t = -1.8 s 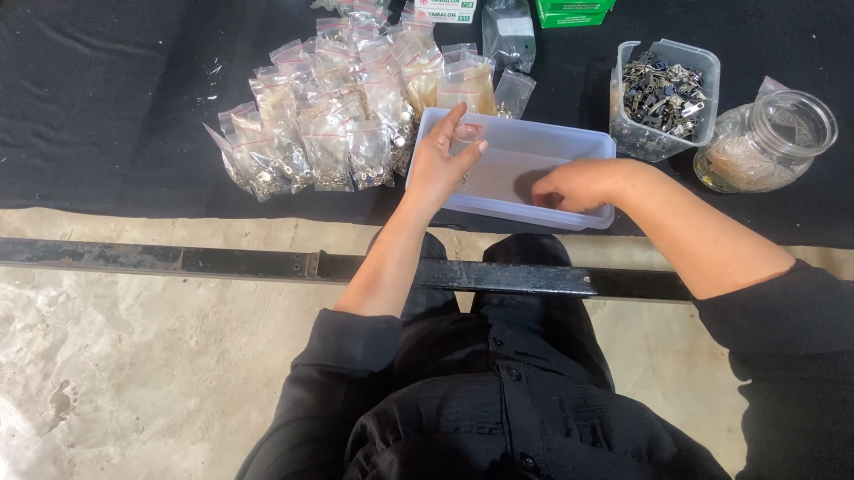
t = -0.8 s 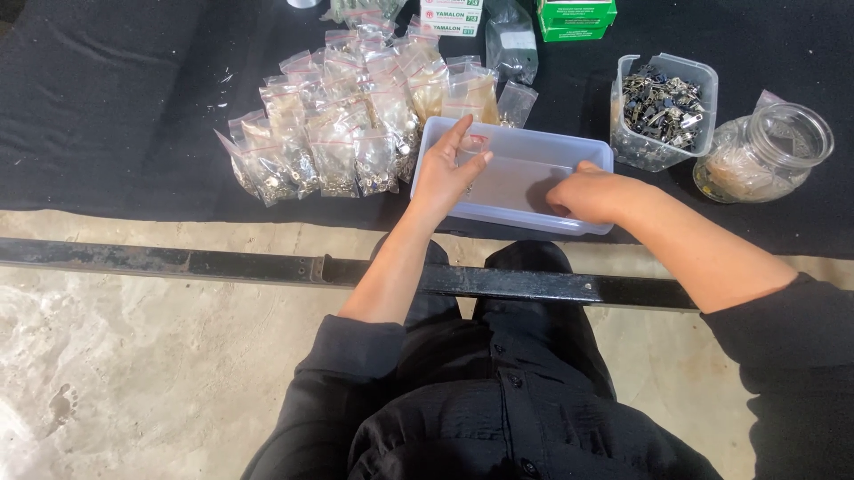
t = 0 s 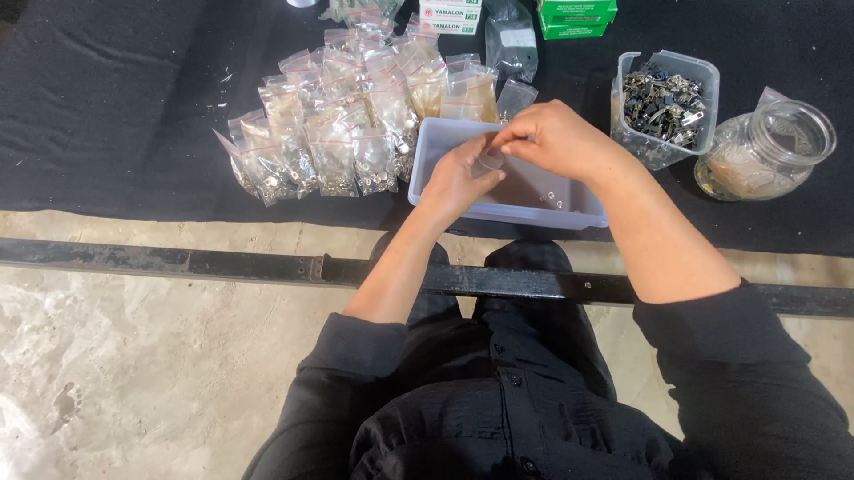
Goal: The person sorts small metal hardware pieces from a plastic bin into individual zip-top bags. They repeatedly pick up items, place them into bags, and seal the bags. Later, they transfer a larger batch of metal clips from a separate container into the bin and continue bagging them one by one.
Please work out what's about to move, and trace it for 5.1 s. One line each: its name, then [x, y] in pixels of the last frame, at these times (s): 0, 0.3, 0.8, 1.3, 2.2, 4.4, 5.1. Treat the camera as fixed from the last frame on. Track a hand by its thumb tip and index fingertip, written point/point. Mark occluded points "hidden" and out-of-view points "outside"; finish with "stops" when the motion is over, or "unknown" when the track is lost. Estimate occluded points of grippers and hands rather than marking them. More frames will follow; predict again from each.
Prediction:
left hand: [506, 175]/[496, 135] [500, 172]/[490, 131] [499, 173]/[489, 133] [500, 172]/[490, 132] [506, 181]/[498, 115] [637, 221]/[649, 202] [624, 83]/[601, 82]
right hand: [502, 148]/[499, 148] [553, 201]/[549, 189] [547, 201]/[544, 198] [548, 203]/[544, 199] [512, 168]/[508, 165] unknown

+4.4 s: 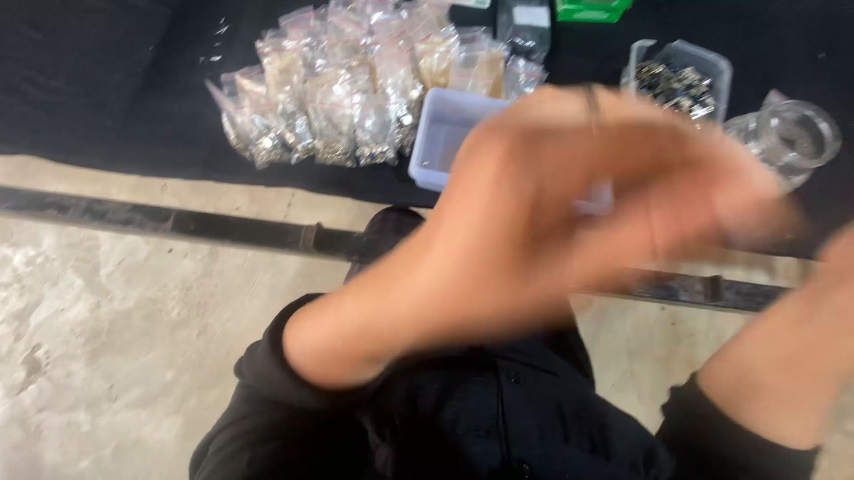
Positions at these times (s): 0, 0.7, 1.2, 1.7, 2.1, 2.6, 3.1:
clear plastic tub of metal clips: [677, 85] [662, 104] [662, 100] [689, 70] [627, 69] [528, 143] [508, 154]
left hand: [676, 197]/[684, 180] [637, 70]/[613, 68] [625, 82]/[615, 79] [640, 64]/[643, 57] [596, 96]/[572, 75] [559, 195]/[491, 165] [541, 230]/[504, 187]

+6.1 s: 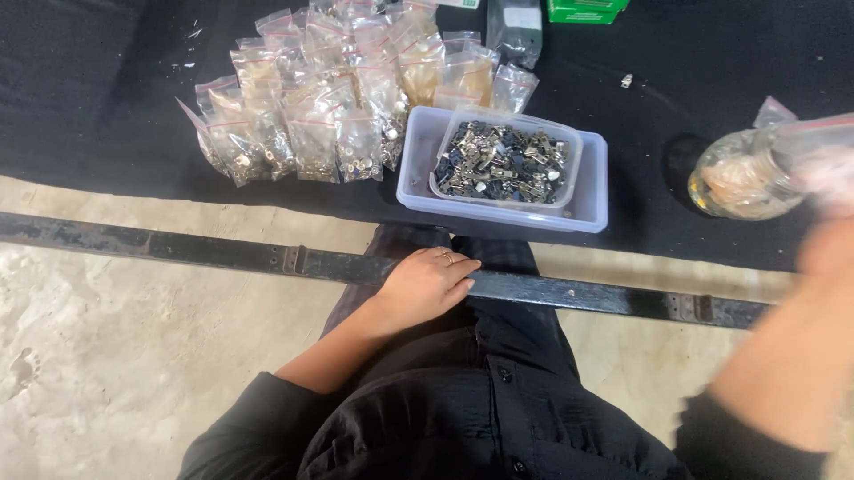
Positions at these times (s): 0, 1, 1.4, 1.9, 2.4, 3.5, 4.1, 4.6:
small clear zip bag: hidden [483, 301] [439, 252] [431, 254] [430, 255] [452, 276] [448, 337] [451, 324]
left hand: [473, 284]/[478, 266] [491, 307]/[487, 303] [430, 255]/[429, 258] [428, 256]/[419, 269] [429, 259]/[421, 269] [459, 279]/[454, 277] [468, 300]/[473, 305] [468, 313]/[493, 278]

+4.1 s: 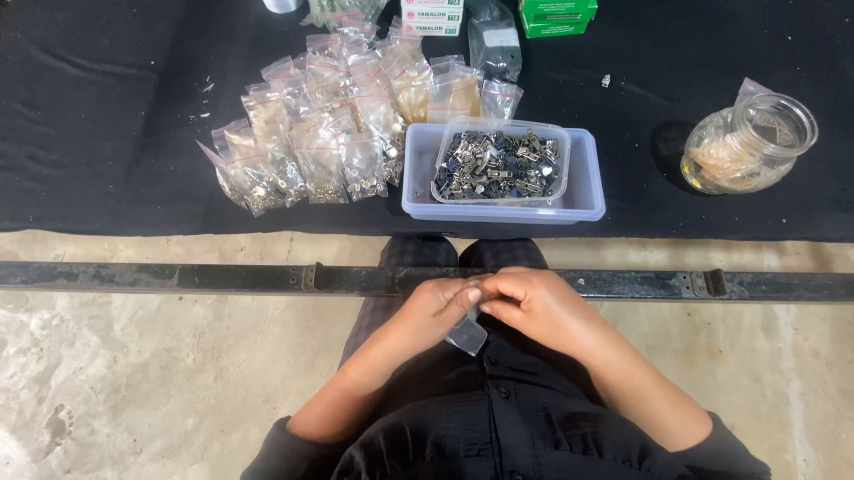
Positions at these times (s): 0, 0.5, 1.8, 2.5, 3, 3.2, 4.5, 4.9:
small clear zip bag: [467, 329] [468, 314] [463, 286] [462, 281] [459, 284] [461, 277] [463, 149] [484, 143]
single silver metal clip: [606, 80] [606, 80] [606, 80] [601, 100] hidden hidden hidden hidden
left hand: [482, 290]/[488, 297] [483, 300]/[503, 267] [460, 280]/[484, 236] [464, 280]/[485, 234] [462, 280]/[479, 233] [462, 267]/[478, 221] [481, 153]/[456, 99] [506, 159]/[478, 93]
right hand: [488, 304]/[479, 299] [490, 311]/[477, 308] [634, 75]/[631, 60] [603, 102]/[599, 101] [515, 169]/[508, 138] [509, 167]/[500, 146] [520, 146]/[515, 128] [530, 142]/[526, 121]

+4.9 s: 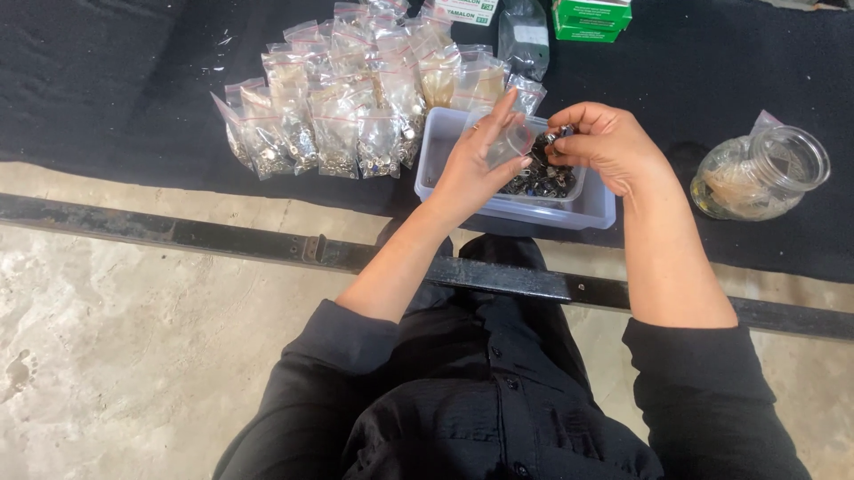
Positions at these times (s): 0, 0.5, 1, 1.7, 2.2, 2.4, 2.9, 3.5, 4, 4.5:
pinch of black and silver clips: [555, 136] [553, 122] [544, 122] [535, 121] [524, 123] [525, 124] [523, 127] [522, 129] hidden hidden
right hand: [553, 147]/[552, 125] [548, 136]/[543, 116] [538, 137]/[532, 115] [533, 135]/[526, 113] [532, 129]/[530, 117] [535, 131]/[532, 123] [533, 131]/[528, 119] [537, 126]/[523, 123] [517, 114]/[509, 119] [530, 126]/[524, 114]

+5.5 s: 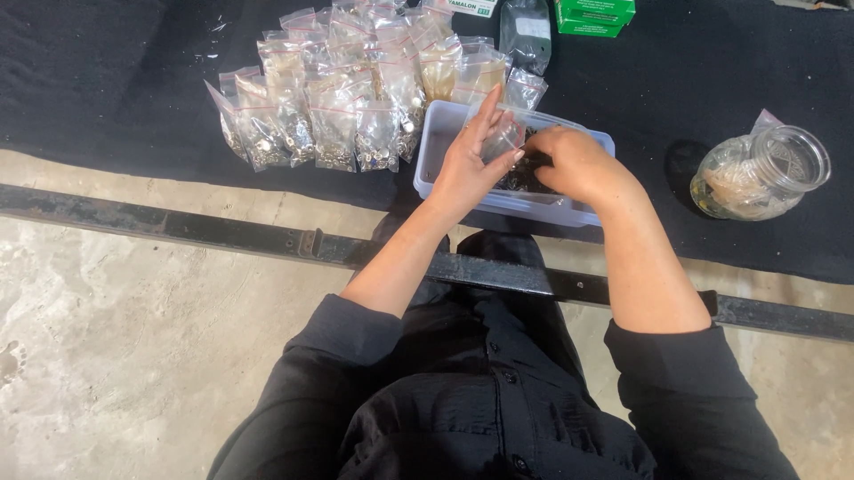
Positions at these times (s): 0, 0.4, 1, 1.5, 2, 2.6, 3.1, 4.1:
pinch of black and silver clips: hidden [532, 157] [549, 131] [554, 126] [542, 121] [535, 124] [530, 124] hidden
right hand: [543, 170]/[526, 157] [546, 163]/[531, 153] [563, 130]/[558, 113] [557, 132]/[551, 105] [543, 132]/[535, 109] [538, 131]/[527, 115] [539, 128]/[518, 118] [548, 151]/[518, 126]

